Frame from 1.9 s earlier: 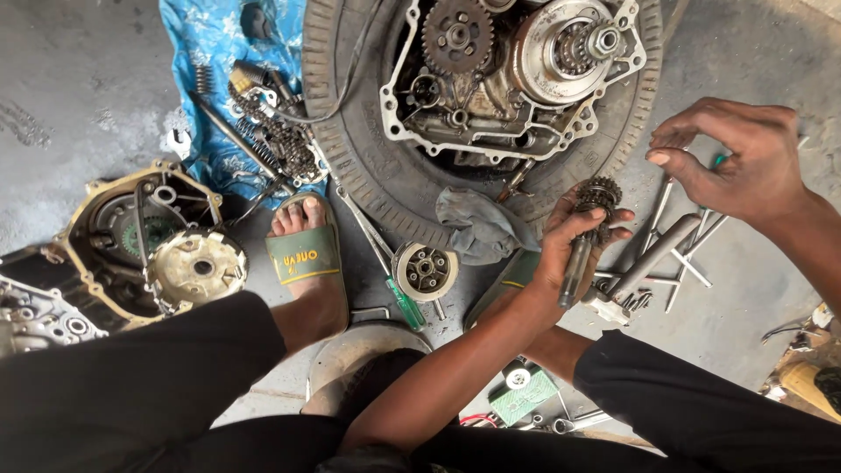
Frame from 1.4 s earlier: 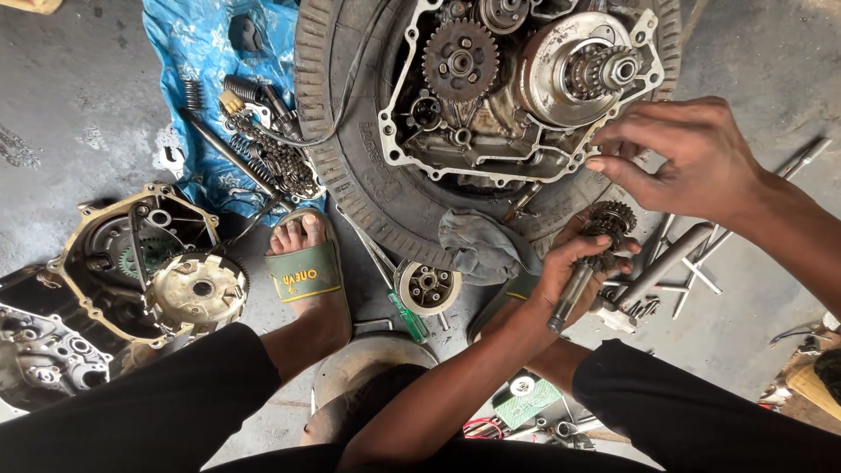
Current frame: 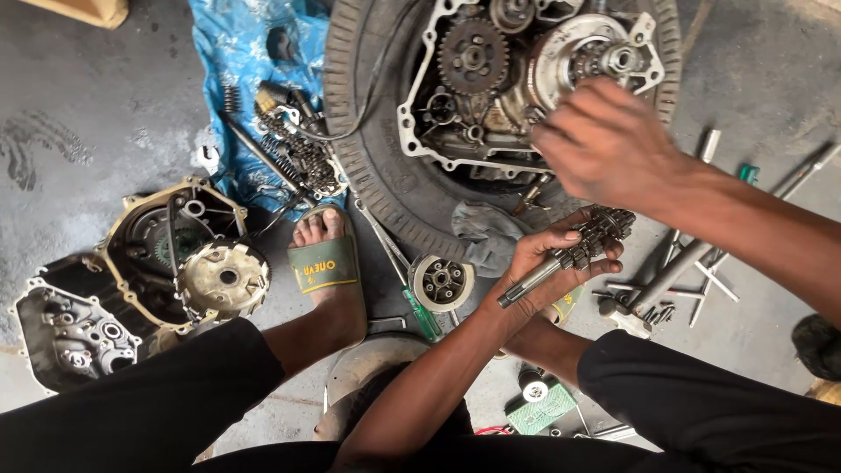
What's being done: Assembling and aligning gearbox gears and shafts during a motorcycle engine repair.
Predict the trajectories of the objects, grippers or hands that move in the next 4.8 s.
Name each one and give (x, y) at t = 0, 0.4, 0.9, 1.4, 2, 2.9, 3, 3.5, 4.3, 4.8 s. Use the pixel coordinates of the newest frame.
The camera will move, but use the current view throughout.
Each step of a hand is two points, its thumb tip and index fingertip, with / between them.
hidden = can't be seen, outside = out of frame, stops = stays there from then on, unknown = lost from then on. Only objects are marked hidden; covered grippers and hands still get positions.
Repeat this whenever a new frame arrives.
transmission shaft with gear cluster: (578, 250) (575, 245) (570, 244) (573, 250) (572, 256) (627, 288) stops
small metal washer: hidden hidden hidden hidden hidden (727, 271) (729, 273) (707, 270) hidden hidden
left hand: (571, 235)/(605, 220) (569, 233)/(600, 212) (566, 234)/(597, 213) (569, 243)/(597, 218) (571, 250)/(606, 218) (585, 294)/(690, 251) (584, 293)/(688, 259) (586, 298)/(678, 251) (584, 301)/(682, 211) (590, 305)/(689, 213)
right hand: (556, 142)/(544, 127) (542, 124)/(529, 98) (542, 113)/(539, 119) (528, 129)/(540, 135) (531, 116)/(523, 108) (759, 269)/(759, 254) (758, 272)/(762, 260) (717, 279)/(716, 260) (695, 307)/(702, 269) (713, 300)/(722, 276)

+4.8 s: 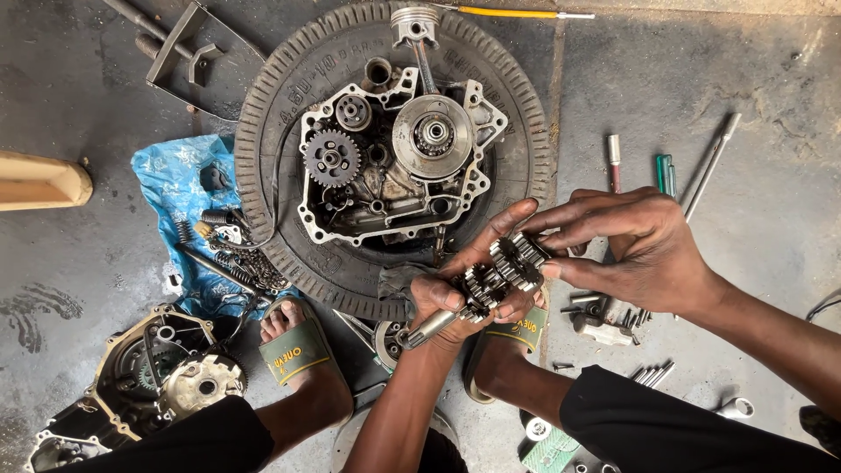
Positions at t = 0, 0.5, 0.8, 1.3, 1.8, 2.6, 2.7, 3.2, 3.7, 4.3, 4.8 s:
transmission shaft with gear cluster: (488, 281) (486, 287) (487, 287) (498, 279) (505, 267) (482, 286) (482, 288) (487, 296) (477, 304) (475, 305) (476, 318)
left hand: (448, 305)/(530, 207) (447, 312)/(531, 207) (460, 311)/(531, 201) (485, 284)/(520, 210) (501, 259)/(512, 205) (468, 270)/(497, 236) (466, 274)/(496, 237) (463, 285)/(496, 250) (445, 303)/(484, 259) (434, 311)/(476, 259) (420, 320)/(480, 276)
right hand: (557, 273)/(548, 251) (550, 287)/(542, 261) (554, 275)/(536, 236) (566, 239)/(553, 217) (560, 219)/(548, 204) (540, 250)/(525, 229) (544, 258)/(527, 230) (549, 275)/(525, 238) (544, 293)/(519, 251) (539, 288)/(520, 261) (540, 311)/(516, 274)

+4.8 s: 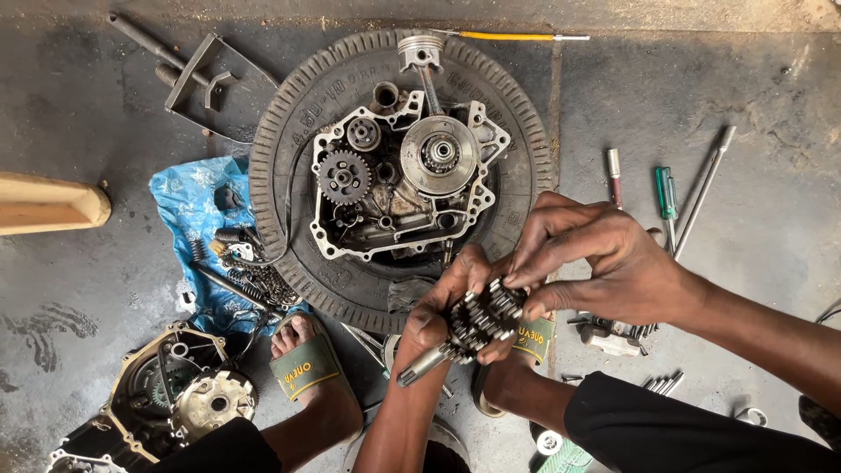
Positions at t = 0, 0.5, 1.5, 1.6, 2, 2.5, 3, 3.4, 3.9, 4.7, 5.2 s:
transmission shaft with gear cluster: (473, 326) (459, 332) (463, 340) (464, 343) (468, 348) (473, 349) (472, 349) (474, 341) (476, 327) (361, 299) (353, 293)
left hand: (418, 329)/(477, 286) (400, 328)/(465, 289) (392, 338)/(466, 299) (392, 343)/(466, 302) (391, 354)/(468, 310) (403, 352)/(477, 309) (408, 346)/(482, 307) (430, 361)/(493, 285) (437, 337)/(503, 283) (312, 262)/(362, 236) (305, 251)/(340, 236)
right hand: (534, 319)/(511, 283) (521, 330)/(496, 291) (525, 334)/(498, 310) (525, 338)/(499, 312) (528, 343)/(498, 320) (523, 349)/(500, 322) (538, 340)/(504, 313) (529, 333)/(508, 306) (536, 282)/(525, 269) (487, 273)/(484, 260) (449, 273)/(465, 242)

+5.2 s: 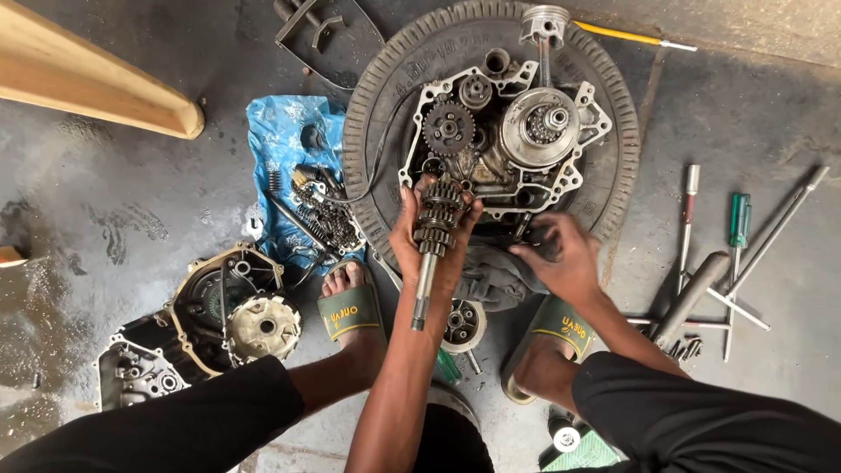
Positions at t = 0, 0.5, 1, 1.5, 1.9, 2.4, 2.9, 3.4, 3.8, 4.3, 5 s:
transmission shaft with gear cluster: (434, 239) (442, 241) (435, 236) (441, 240) (458, 238) (473, 235) (495, 236) stops
gear shift fork on rod: (520, 230) (521, 232) (518, 232) (535, 252) (547, 256) (551, 232) (536, 206) (520, 211) (527, 213) (529, 204) (530, 204)
left hand: (398, 189)/(433, 182) (411, 192)/(442, 185) (405, 190)/(439, 185) (411, 188)/(446, 185) (433, 185)/(466, 184) (431, 187)/(465, 178) (454, 197)/(477, 181) (458, 189)/(485, 182) (466, 191)/(493, 185) stops
right hand: (515, 247)/(539, 220) (511, 248)/(528, 228) (511, 254)/(521, 232) (521, 263)/(522, 248) (565, 255)/(551, 240) (566, 246)/(564, 223) (543, 217)/(550, 210) (536, 242)/(534, 211) (529, 261)/(535, 213) (532, 249)/(538, 209) (530, 243)/(535, 214)

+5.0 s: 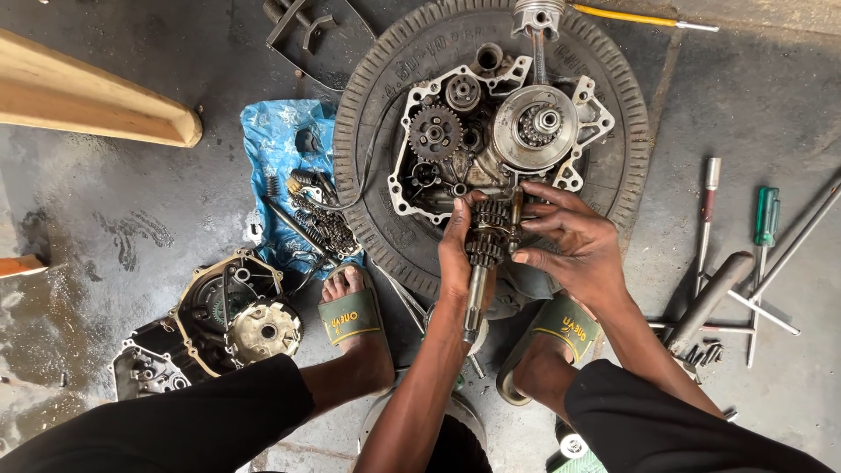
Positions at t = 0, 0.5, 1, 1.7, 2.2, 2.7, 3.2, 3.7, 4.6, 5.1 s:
transmission shaft with gear cluster: (485, 252) (471, 247) (469, 230) (471, 219) (505, 221) (513, 209) (537, 177) (533, 165) (532, 171) (533, 174)
gear shift fork on rod: (515, 219) (498, 216) (496, 211) (495, 196) (527, 197) (534, 175) (530, 147) (527, 136) stops
left hand: (455, 199)/(484, 198) (443, 194)/(472, 197) (437, 178)/(474, 183) (441, 180)/(468, 184) (494, 239)/(489, 189) (503, 225)/(490, 173) (535, 196)/(502, 171) (521, 180)/(508, 168) (521, 186)/(507, 171) (523, 188)/(507, 170)
right hand: (517, 259)/(522, 229) (508, 231)/(508, 214) (507, 216)/(503, 196) (489, 218)/(497, 183) (525, 222)/(528, 189) (532, 203)/(524, 140) (537, 167)/(509, 126) (531, 151)/(528, 123) (530, 152)/(527, 134) (532, 153)/(530, 134)

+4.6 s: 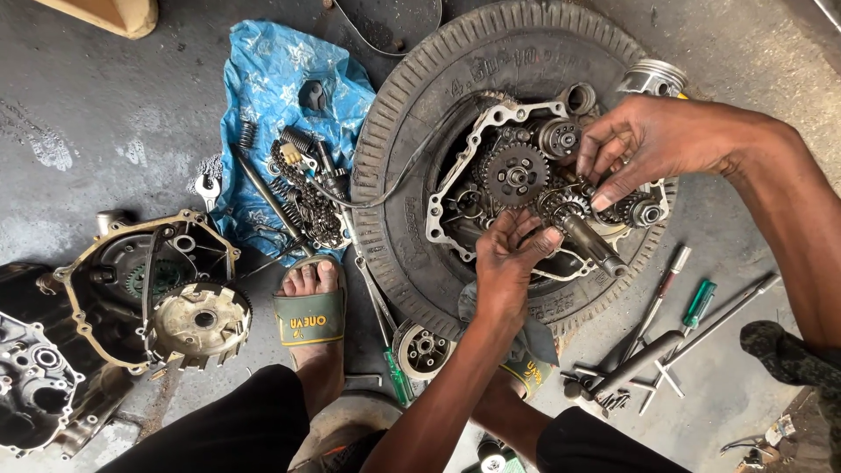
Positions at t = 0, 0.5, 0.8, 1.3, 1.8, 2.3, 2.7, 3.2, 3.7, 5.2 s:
transmission shaft with gear cluster: (576, 226) (572, 227) (563, 240) (557, 233) (561, 234) (573, 236) stops
gear shift fork on rod: (581, 188) (577, 188) (571, 193) (568, 191) (569, 190) (573, 186) (572, 186) (564, 181) (562, 178) (571, 183)
left hand: (560, 239)/(534, 205) (555, 237)/(534, 204) (545, 241)/(532, 212) (541, 237)/(521, 213) (541, 236)/(517, 209) (555, 245)/(529, 202) (556, 244)/(521, 197) (555, 240)/(518, 194) (555, 240)/(523, 192) (550, 237)/(495, 185)
right hand: (592, 211)/(584, 183) (589, 210)/(585, 183) (582, 213)/(578, 182) (579, 210)/(580, 180) (579, 211)/(570, 174) (582, 212)/(572, 176) (594, 207)/(578, 177) (608, 216)/(581, 196) (617, 206)/(578, 192) (606, 221)/(602, 211)

